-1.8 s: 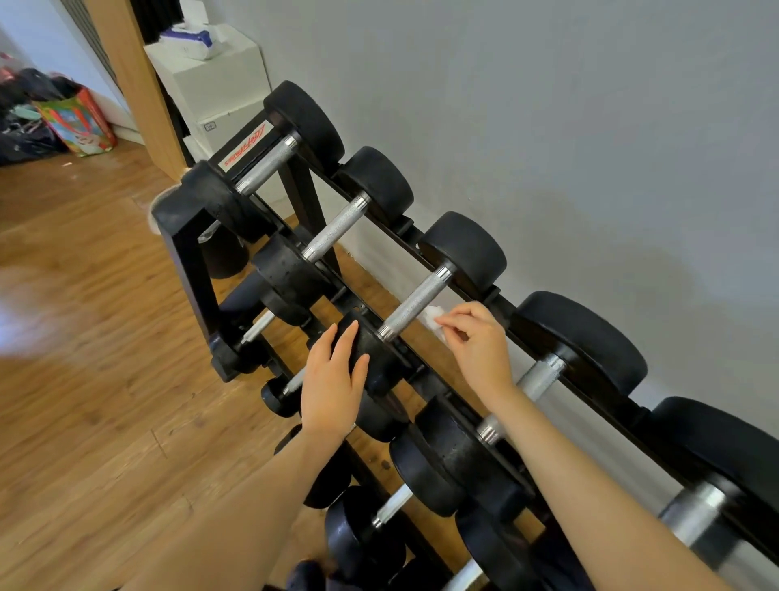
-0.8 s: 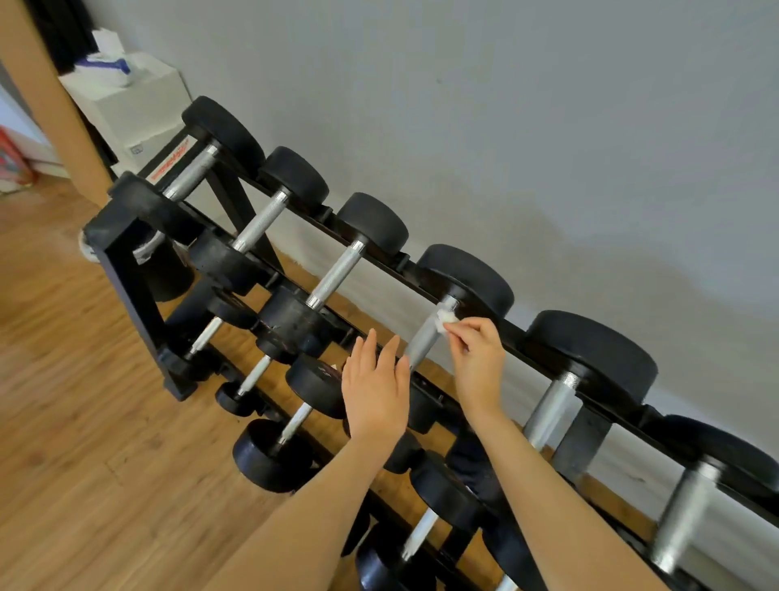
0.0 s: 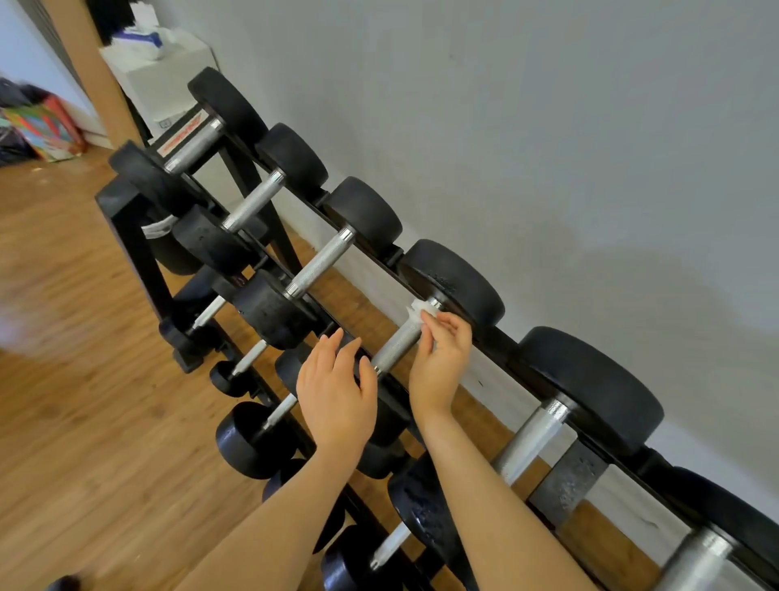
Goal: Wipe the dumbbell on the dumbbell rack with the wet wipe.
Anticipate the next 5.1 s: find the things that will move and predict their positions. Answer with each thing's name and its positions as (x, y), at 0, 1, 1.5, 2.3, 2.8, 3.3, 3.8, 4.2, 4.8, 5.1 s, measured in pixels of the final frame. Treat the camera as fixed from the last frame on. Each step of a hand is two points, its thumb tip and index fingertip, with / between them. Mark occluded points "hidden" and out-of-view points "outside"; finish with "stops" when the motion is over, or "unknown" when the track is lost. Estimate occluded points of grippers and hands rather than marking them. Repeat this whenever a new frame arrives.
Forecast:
small white wet wipe: (420, 313) (428, 307) (425, 312) (404, 314) (409, 313) (404, 313) (409, 308) (391, 324) (394, 324) (402, 321)
right hand: (424, 326)/(424, 311) (425, 320)/(429, 307) (424, 326)/(429, 314) (410, 352)/(414, 314) (418, 350)/(415, 312) (408, 329)/(408, 310) (416, 321)/(416, 303) (397, 327)/(395, 319) (401, 334)/(397, 318) (408, 336)/(408, 316)

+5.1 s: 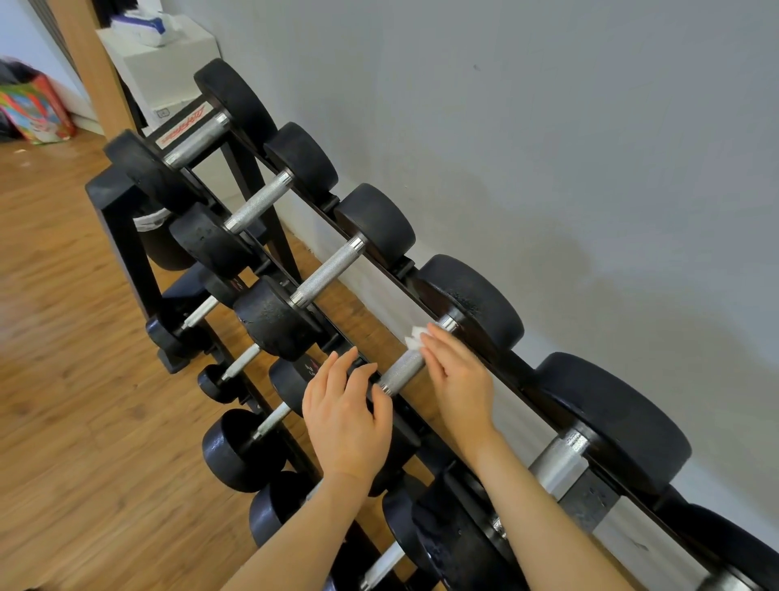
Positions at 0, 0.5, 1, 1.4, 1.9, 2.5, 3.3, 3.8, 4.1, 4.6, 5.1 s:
small white wet wipe: (415, 339) (405, 350) (416, 339) (424, 335) (410, 352) (417, 355) (417, 351) (394, 361) (399, 349) (391, 352) (380, 369)
left hand: (372, 382)/(370, 367) (374, 385)/(367, 361) (376, 401)/(362, 368) stops
right hand: (421, 355)/(421, 334) (408, 368)/(410, 349) (418, 353)/(419, 342) (426, 349)/(427, 339) (419, 372)/(416, 354) (417, 368)/(417, 353) (418, 365)/(418, 352) (398, 379)/(397, 361) (404, 366)/(404, 350) (397, 362)/(399, 352) (391, 386)/(386, 367)

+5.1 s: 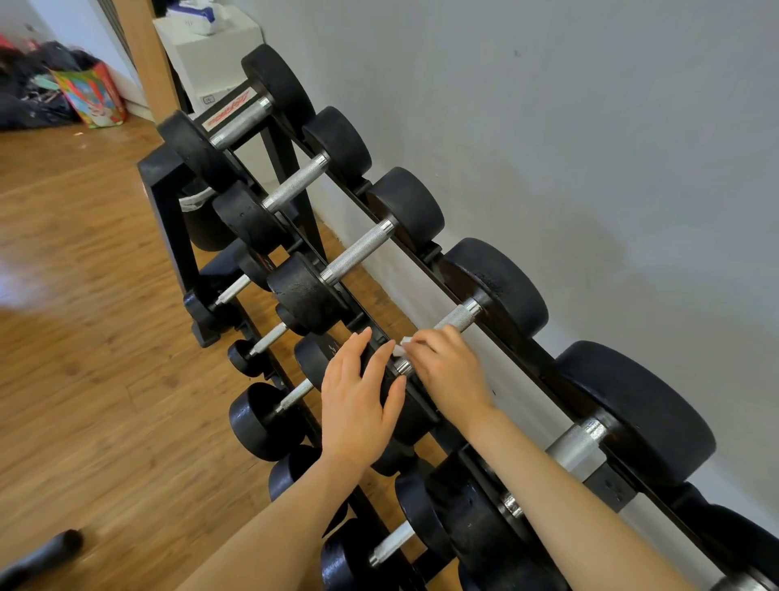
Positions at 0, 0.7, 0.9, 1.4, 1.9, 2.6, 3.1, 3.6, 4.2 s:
small white wet wipe: (403, 346) (395, 352) (399, 349) (410, 343) (405, 351) (411, 352) (413, 356) (413, 373) (459, 325)
left hand: (399, 375)/(388, 344) (389, 391)/(370, 346) stops
right hand: (413, 364)/(409, 345) (406, 370)/(401, 357) (406, 362)/(406, 353) (413, 355)/(414, 345) (409, 363)/(408, 353) (414, 364)/(415, 357) (417, 370)/(413, 358) (416, 380)/(411, 371) (463, 334)/(464, 318)

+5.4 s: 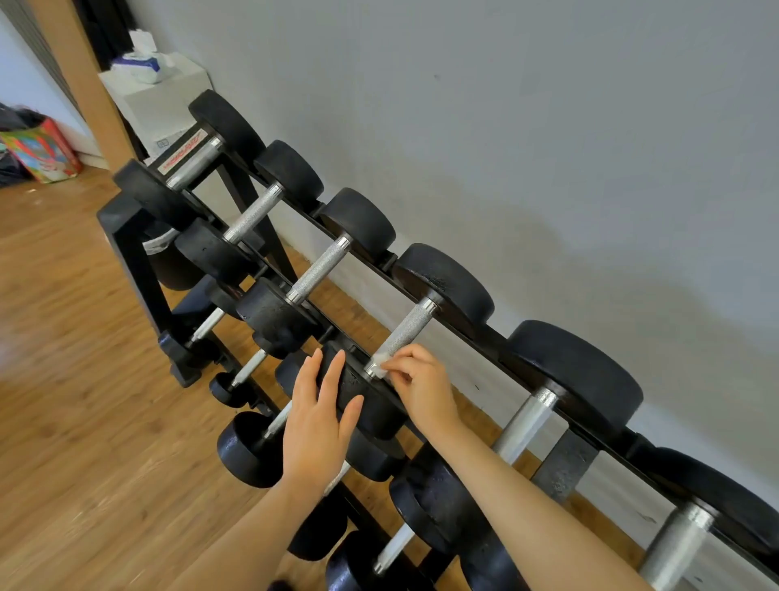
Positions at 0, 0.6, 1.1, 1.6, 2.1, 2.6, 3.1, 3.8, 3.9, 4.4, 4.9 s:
small white wet wipe: (381, 364) (488, 412) (549, 438) (550, 419) (548, 407) (551, 407) (542, 420) (538, 417) (538, 415) (537, 408) (531, 406)
left hand: (357, 395)/(335, 352) (429, 449)/(411, 398) (505, 478)/(481, 425) (485, 462)/(458, 421) (490, 483)/(463, 445) (497, 497)/(467, 454) (494, 496)/(468, 459) stops
right hand: (386, 370)/(381, 359) (495, 428)/(491, 412) (556, 453)/(550, 437) (553, 427)/(551, 411) (548, 423)/(546, 407) (550, 425)/(550, 406) (547, 433)/(546, 411) (539, 435)/(540, 413) (545, 428)/(543, 407) (542, 423)/(542, 401) (536, 431)/(534, 408)

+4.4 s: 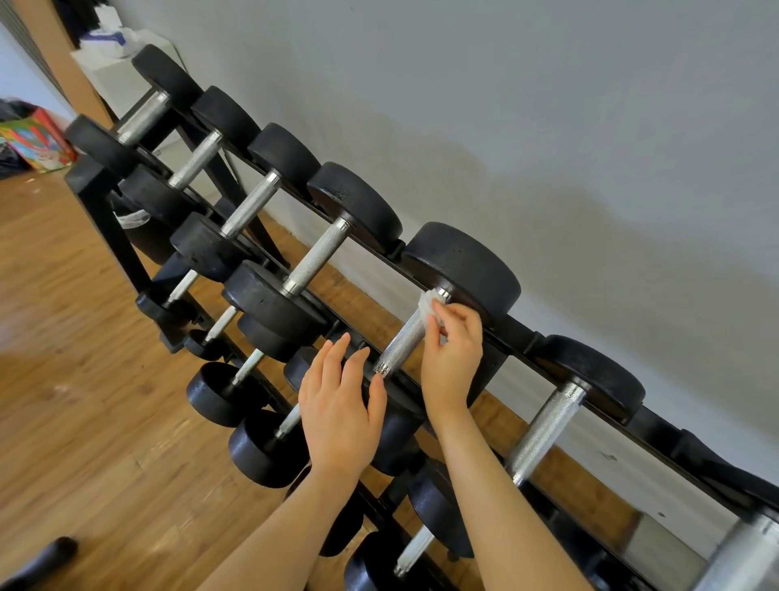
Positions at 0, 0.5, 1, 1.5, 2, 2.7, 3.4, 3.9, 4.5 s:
small white wet wipe: (428, 305) (424, 304) (415, 301) (411, 303) (412, 302) (410, 308) (402, 321) (399, 322) (413, 314)
left hand: (372, 373)/(362, 352) (373, 375)/(363, 354) (374, 374)/(363, 355) (375, 374)/(365, 355) (375, 375)/(366, 356) (376, 375)/(370, 362) (376, 376)/(371, 367) stops
right hand: (431, 317)/(434, 299) (426, 324)/(430, 307) (424, 325)/(426, 300) (416, 316)/(420, 300) (419, 324)/(421, 300) (422, 323)/(421, 301) (409, 328)/(409, 313) (409, 344)/(407, 318) (407, 333)/(412, 305)

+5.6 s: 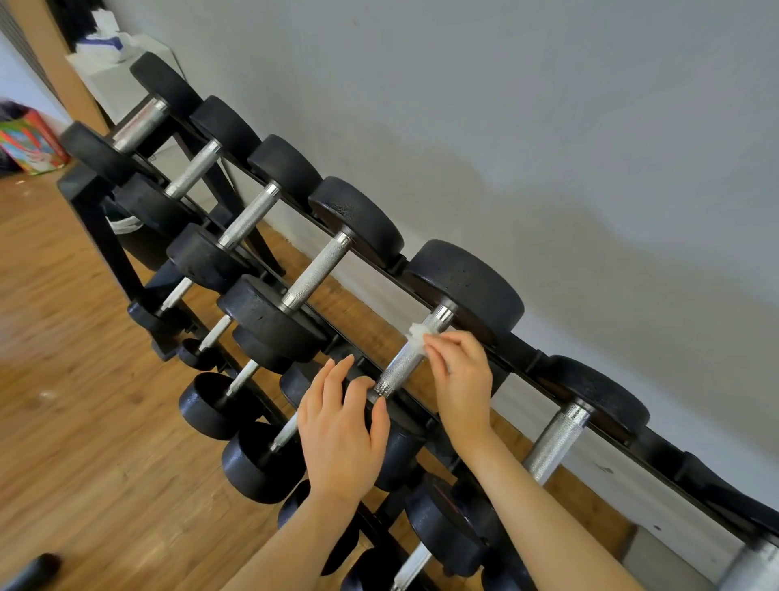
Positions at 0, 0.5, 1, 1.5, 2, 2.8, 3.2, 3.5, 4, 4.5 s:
small white wet wipe: (419, 335) (420, 338) (420, 335) (420, 347) (417, 344) (407, 340) (398, 344) (399, 340) (388, 353) (384, 355)
left hand: (376, 397)/(369, 388) (375, 397)/(370, 388) (375, 398)/(369, 389) (376, 398)/(369, 389) (375, 399)/(368, 389) (375, 397)/(368, 388) (376, 397)/(368, 385) (375, 412)/(364, 376) (370, 427)/(356, 381) (370, 429)/(358, 381)
right hand: (426, 350)/(424, 336) (429, 351)/(427, 337) (421, 353)/(421, 340) (425, 362)/(424, 346) (422, 360)/(419, 345) (410, 359)/(410, 342) (402, 360)/(403, 351) (404, 357)/(406, 349) (397, 373)/(400, 362) (390, 364)/(393, 355)

